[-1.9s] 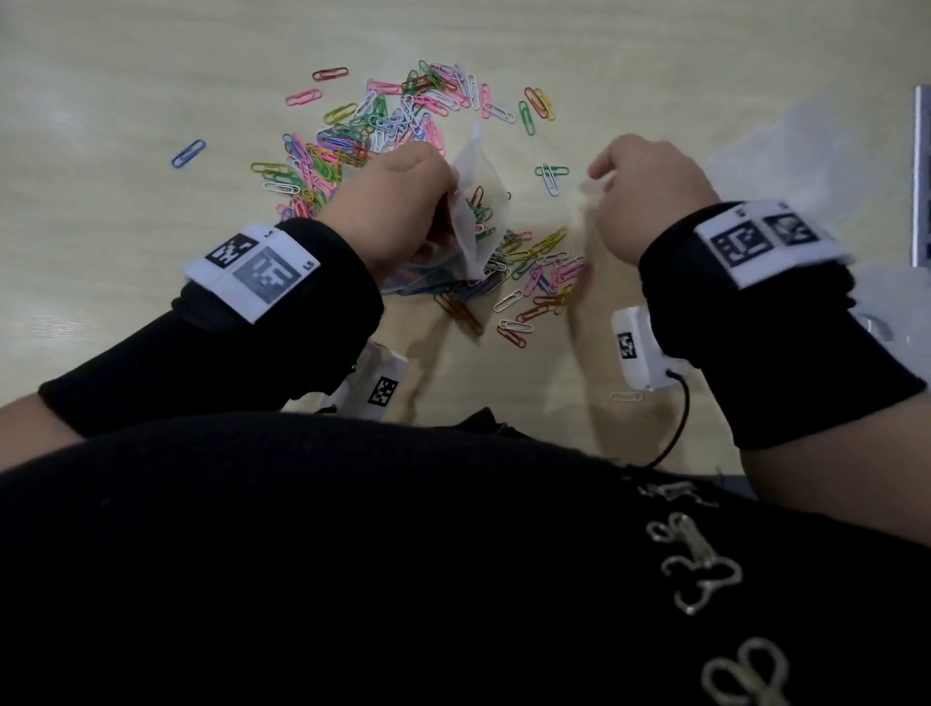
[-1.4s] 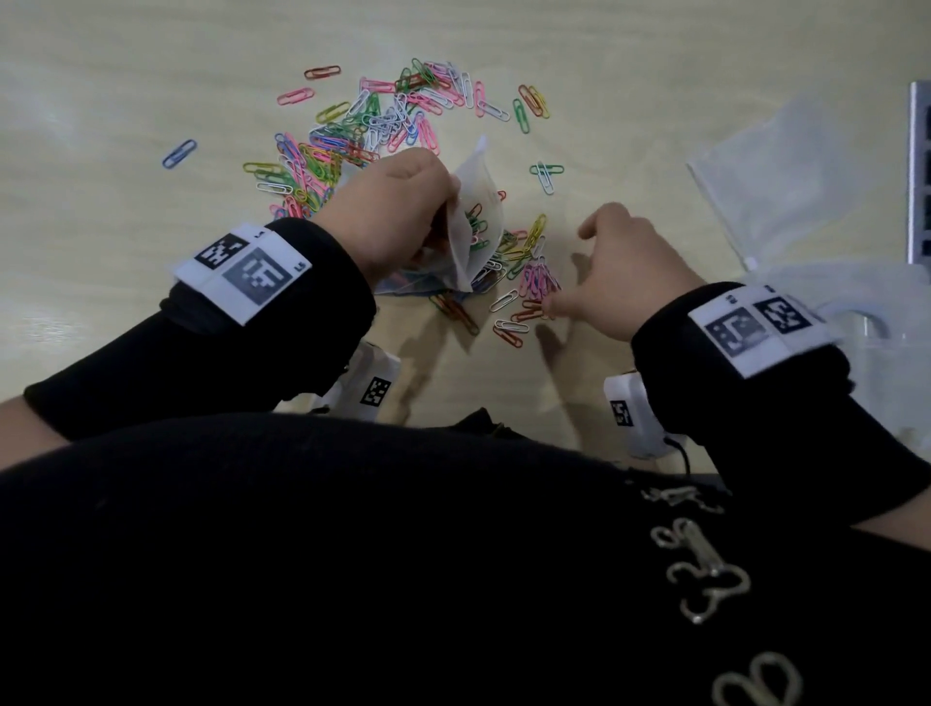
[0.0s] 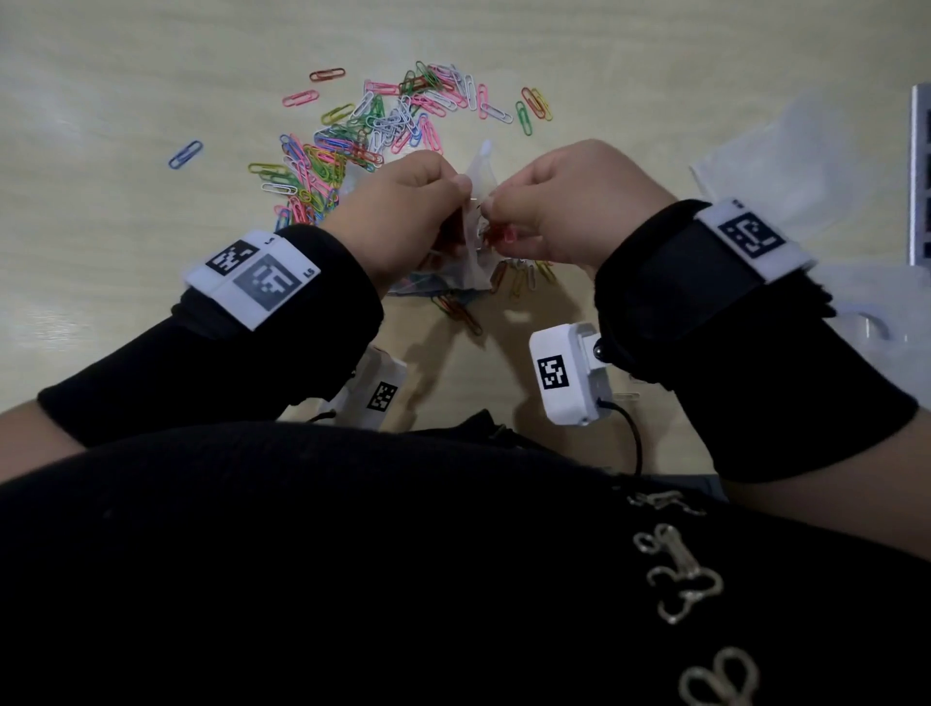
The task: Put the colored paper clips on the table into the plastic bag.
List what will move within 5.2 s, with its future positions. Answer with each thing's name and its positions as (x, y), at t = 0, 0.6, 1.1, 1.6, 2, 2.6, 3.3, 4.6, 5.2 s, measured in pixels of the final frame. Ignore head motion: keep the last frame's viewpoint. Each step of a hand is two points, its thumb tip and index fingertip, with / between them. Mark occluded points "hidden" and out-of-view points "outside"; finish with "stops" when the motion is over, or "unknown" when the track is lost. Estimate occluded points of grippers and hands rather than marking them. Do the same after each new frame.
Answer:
translucent plastic zip bag: (454, 233) (405, 195) (439, 206) (459, 219) (453, 214) (328, 222) (266, 195) (116, 278) (109, 279)
colored paper clips: (492, 230) (460, 261) (503, 234) (509, 172) (492, 205) (409, 252) (450, 207) (233, 117) (227, 127)
left hand: (464, 181)/(463, 204) (374, 110)/(377, 141) (432, 134)/(427, 164) (466, 146)/(460, 187) (450, 151)/(446, 183) (286, 145)/(280, 176) (205, 124)/(209, 155) (109, 218)/(72, 254) (112, 219)/(69, 256)
right hand: (485, 211)/(489, 219) (442, 313)/(439, 208) (513, 223)/(506, 211) (504, 187)/(503, 176) (516, 171)/(481, 154) (407, 289)/(398, 236) (409, 303)/(408, 293) (238, 185)/(196, 123) (286, 264)/(271, 232)

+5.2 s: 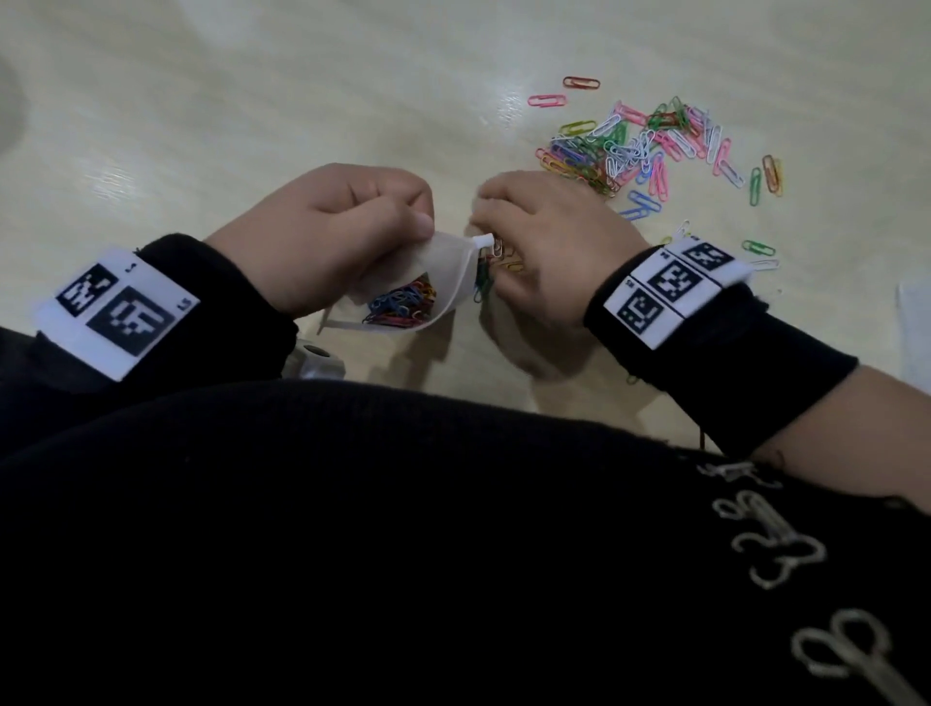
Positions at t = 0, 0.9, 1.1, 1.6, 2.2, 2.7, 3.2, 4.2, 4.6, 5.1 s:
translucent plastic zip bag: (407, 284) (402, 254) (401, 243) (433, 261) (486, 250) (457, 318) (401, 357) (528, 219) (600, 232) (684, 258)
colored paper clips: (582, 182) (590, 226) (616, 224) (640, 240) (634, 283) (649, 298) (600, 346) (600, 346) (731, 286) (800, 315)
left hand: (422, 224)/(390, 258) (400, 178)/(384, 221) (394, 164)/(380, 204) (432, 183)/(418, 225) (478, 175)/(475, 223) (455, 258)/(434, 297) (399, 295)/(374, 337) (500, 127)/(502, 167) (607, 148)/(604, 193) (723, 204)/(714, 230)
right hand: (491, 271)/(478, 229) (549, 203)/(539, 184) (503, 269)/(508, 221) (552, 254)/(558, 244) (567, 250)/(566, 227) (558, 273)/(556, 256) (422, 205)/(374, 164) (529, 334)/(513, 261) (614, 320)/(619, 249) (719, 267)/(728, 225)

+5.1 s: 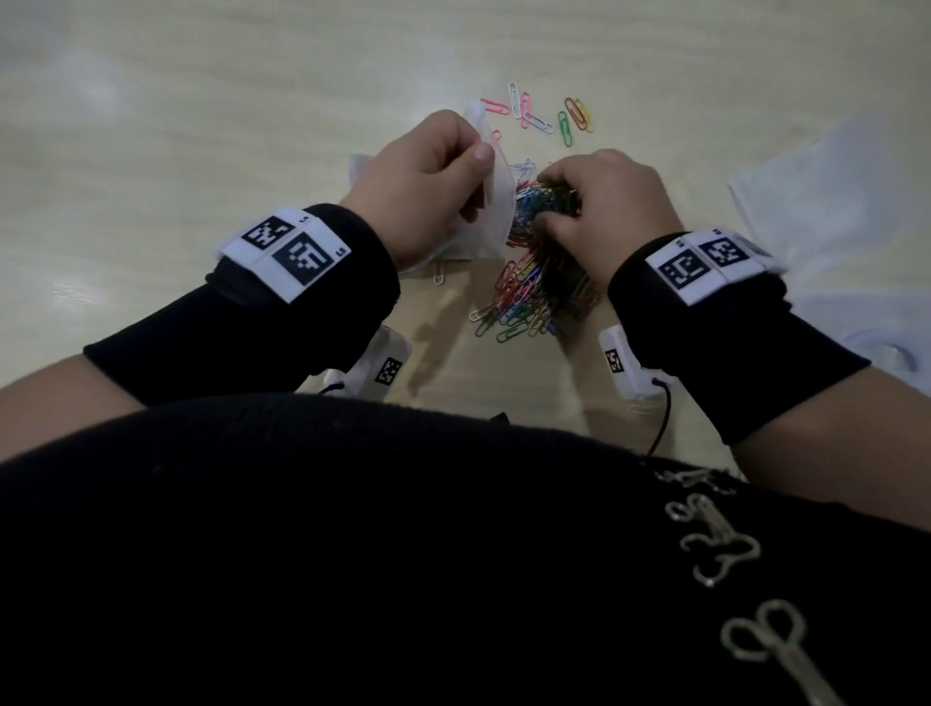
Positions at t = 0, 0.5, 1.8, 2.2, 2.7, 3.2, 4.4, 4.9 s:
translucent plastic zip bag: (473, 204) (481, 214) (475, 203) (481, 203) (472, 212) (472, 203) (467, 208) (442, 190)
colored paper clips: (535, 218) (558, 215) (548, 237) (561, 192) (525, 204) (552, 269) (509, 205) (501, 220)
left hand: (487, 144)/(482, 169) (496, 168)/(496, 180) (477, 171)/(471, 177) (499, 181)/(488, 175) (492, 182)/(483, 177) (468, 186)/(464, 180) (480, 178)/(475, 175) (420, 162)/(426, 160)
right hand: (539, 209)/(539, 168) (523, 193)/(520, 184) (549, 216)/(547, 197) (519, 170)/(528, 158) (520, 168)/(506, 135) (526, 336)/(614, 253) (511, 167)/(488, 154) (489, 205)/(508, 137)

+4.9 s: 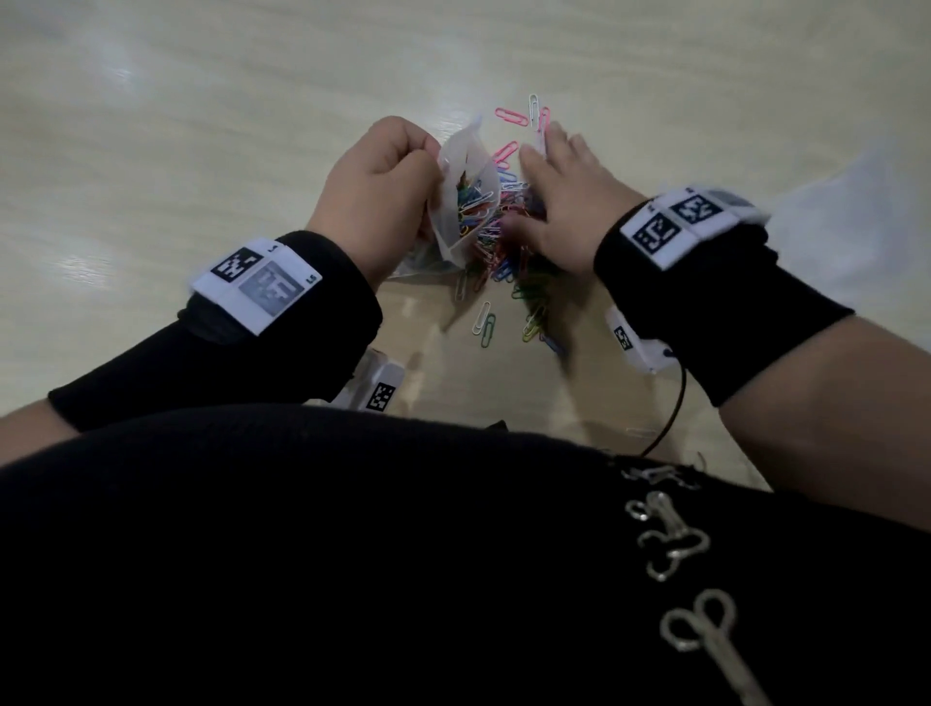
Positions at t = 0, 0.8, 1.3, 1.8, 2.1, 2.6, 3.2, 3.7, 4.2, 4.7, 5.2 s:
translucent plastic zip bag: (454, 201) (434, 193) (473, 214) (456, 202) (437, 205) (411, 187) (468, 204) (504, 222) (492, 213) (496, 216) (497, 219)
colored paper clips: (512, 236) (502, 247) (540, 188) (524, 269) (524, 269) (553, 254) (557, 263) (578, 213) (573, 293) (551, 252) (556, 206)
left hand: (434, 171)/(441, 170) (421, 157)/(425, 158) (488, 186)/(491, 181) (431, 168)/(444, 168) (411, 170)/(424, 173) (385, 134)/(398, 138) (460, 172)/(472, 173) (530, 184)/(519, 189) (489, 185)/(494, 189) (497, 192)/(499, 192) (503, 190)/(504, 193)
right hand: (500, 216)/(525, 149) (531, 239)/(510, 210) (520, 193)/(523, 182) (543, 109)/(528, 129) (475, 173)/(478, 111) (464, 309)/(445, 256) (554, 282)/(527, 250) (547, 193)/(546, 178) (567, 177)/(580, 158) (561, 256)/(568, 232) (534, 204)/(548, 192)

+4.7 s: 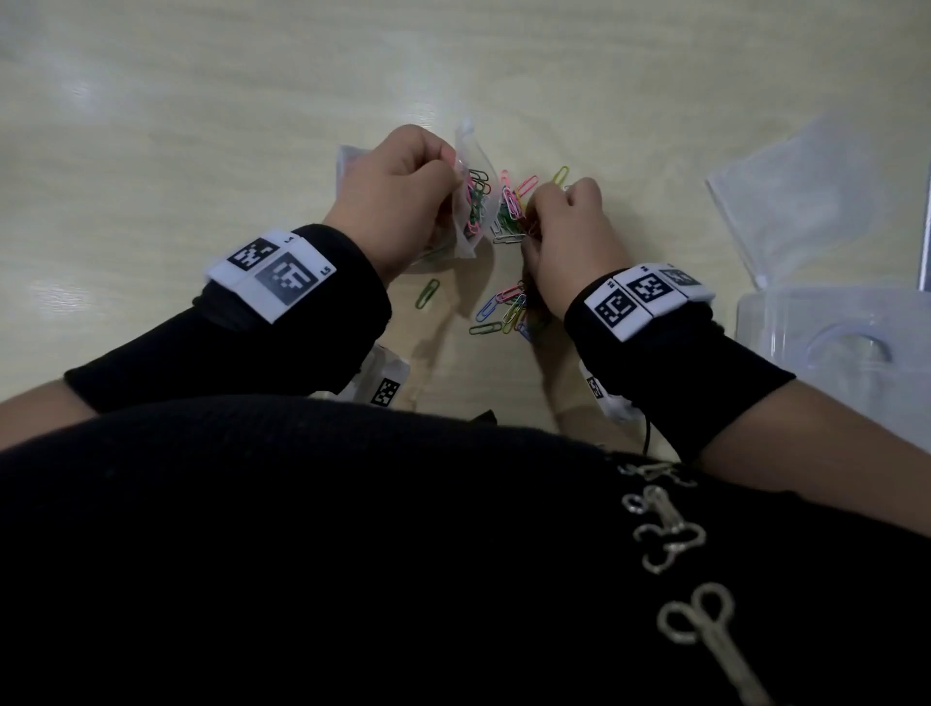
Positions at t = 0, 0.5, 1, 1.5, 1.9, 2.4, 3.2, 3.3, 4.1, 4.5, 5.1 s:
translucent plastic zip bag: (460, 198) (461, 201) (437, 190) (420, 186) (426, 190) (421, 197) (396, 171) (395, 174) (452, 214) (472, 221) (484, 221)
colored paper clips: (521, 233) (519, 184) (515, 244) (488, 275) (511, 246) (454, 208) (478, 264) (539, 267) (539, 267) (521, 257) (543, 214)
left hand: (458, 174)/(460, 174) (464, 172)/(465, 175) (412, 157)/(417, 158) (398, 150)/(405, 153) (413, 157)/(421, 155) (422, 160)/(428, 162) (365, 130)/(377, 130) (367, 131)/(379, 129) (453, 186)/(459, 192) (482, 187)/(481, 202) (494, 170)/(492, 191)
right hand: (531, 237)/(537, 212) (496, 184)/(508, 170) (530, 127)/(518, 121) (494, 250)/(472, 228) (510, 207)/(501, 203) (474, 181)/(422, 177) (443, 281)/(442, 233) (429, 327)/(420, 273) (630, 304)/(650, 265) (523, 266)/(539, 229) (544, 201)/(551, 198)

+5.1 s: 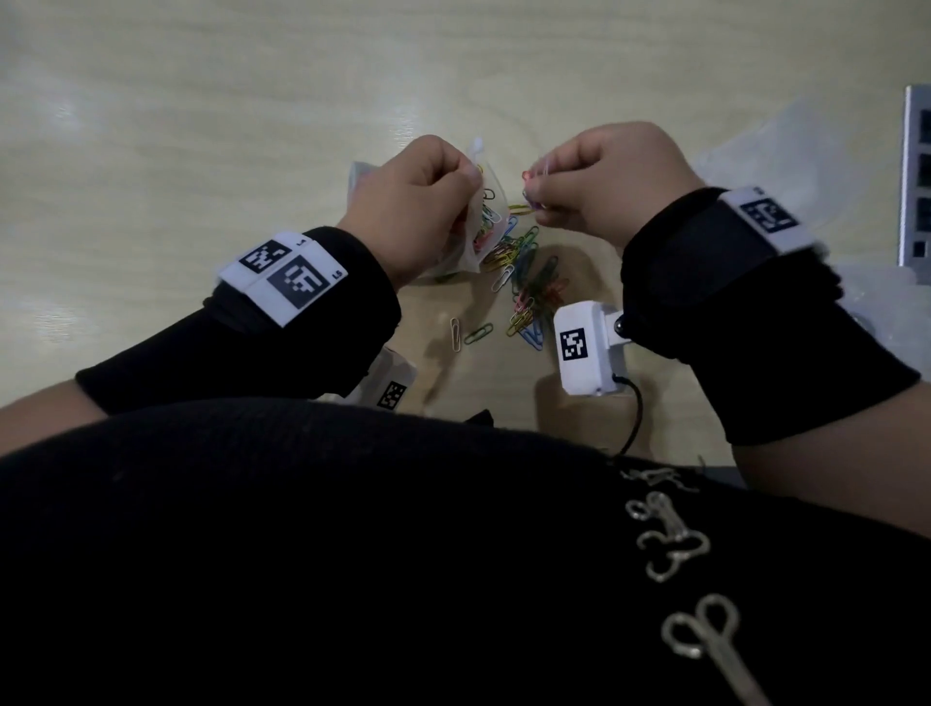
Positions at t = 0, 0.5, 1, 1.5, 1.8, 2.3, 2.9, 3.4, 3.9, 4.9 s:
translucent plastic zip bag: (468, 215) (445, 209) (431, 202) (439, 212) (443, 211) (437, 217) (440, 216) (450, 215) (412, 208) (417, 208)
colored paper clips: (524, 204) (517, 266) (469, 269) (508, 230) (486, 196) (522, 295) (495, 264) (491, 223) (482, 261) (494, 234)
left hand: (475, 166)/(474, 186) (426, 158)/(431, 172) (402, 154)/(406, 164) (427, 165)/(427, 180) (437, 170)/(435, 187) (415, 173)/(418, 184) (427, 171)/(427, 186) (445, 177)/(443, 193) (385, 179)/(400, 199) (408, 165)/(411, 175)
right hand: (526, 194)/(532, 190) (552, 150)/(519, 140) (470, 275)/(461, 239) (508, 227)/(495, 225) (501, 185)/(486, 187) (518, 287)/(559, 226) (521, 262)/(517, 249) (479, 192)/(490, 170) (529, 221)/(523, 223) (498, 210)/(499, 205)

